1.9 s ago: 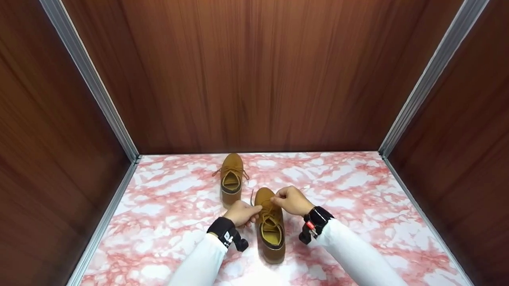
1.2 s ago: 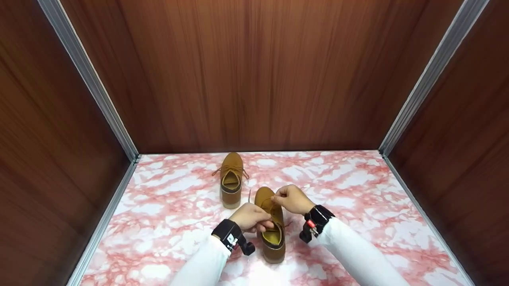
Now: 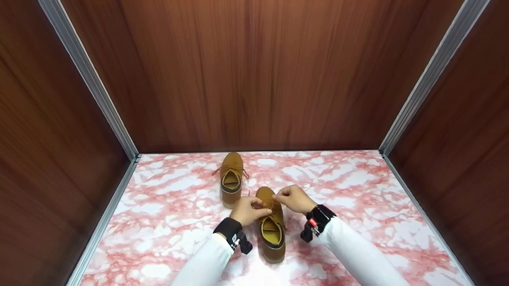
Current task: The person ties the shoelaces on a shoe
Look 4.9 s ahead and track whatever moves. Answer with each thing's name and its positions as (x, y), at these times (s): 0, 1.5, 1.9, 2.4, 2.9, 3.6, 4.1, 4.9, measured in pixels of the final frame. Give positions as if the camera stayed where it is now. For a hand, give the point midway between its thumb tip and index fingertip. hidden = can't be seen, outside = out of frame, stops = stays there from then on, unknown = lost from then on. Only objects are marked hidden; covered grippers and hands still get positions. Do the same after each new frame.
left hand: (272, 207) (267, 206) (266, 205) (266, 206) (266, 206) (268, 207) (266, 214) (264, 215)
right hand: (279, 198) (282, 218) (287, 214) (283, 213) (280, 211) (274, 209) (276, 208) (279, 207)

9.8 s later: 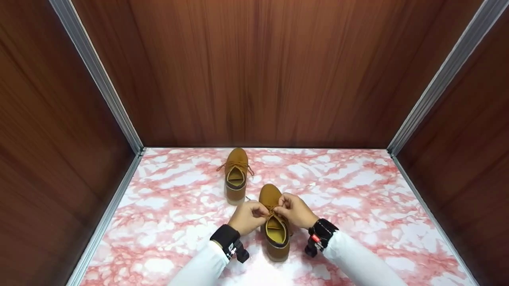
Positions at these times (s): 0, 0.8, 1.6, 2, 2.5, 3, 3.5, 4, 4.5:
left hand: (272, 215) (273, 215) (277, 206) (277, 208) (277, 208) (277, 208) (271, 202) (264, 200) (260, 202)
right hand: (281, 206) (281, 207) (281, 208) (287, 207) (288, 219) (281, 223) (288, 210) (295, 203) (297, 205)

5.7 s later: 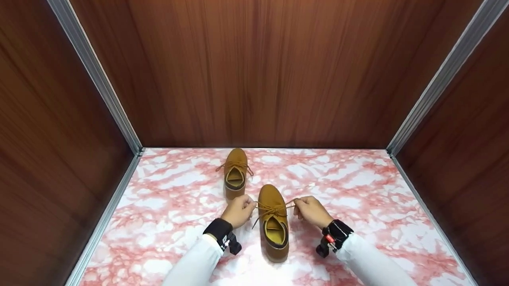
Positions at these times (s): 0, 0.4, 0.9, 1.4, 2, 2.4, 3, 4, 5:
tan suede shoe: (273, 222) (273, 222) (273, 222) (273, 222) (273, 222) (273, 222) (273, 222) (273, 222) (271, 181)
brown shoelace: (272, 211) (272, 211) (272, 210) (273, 211) (273, 212) (273, 212) (273, 212) (273, 211) (272, 173)
left hand: (258, 204) (257, 204) (252, 207) (248, 210) (246, 210) (247, 211) (251, 210) (273, 223) (271, 187)
right hand: (299, 204) (301, 203) (306, 206) (309, 210) (311, 211) (309, 213) (306, 202) (288, 231) (283, 191)

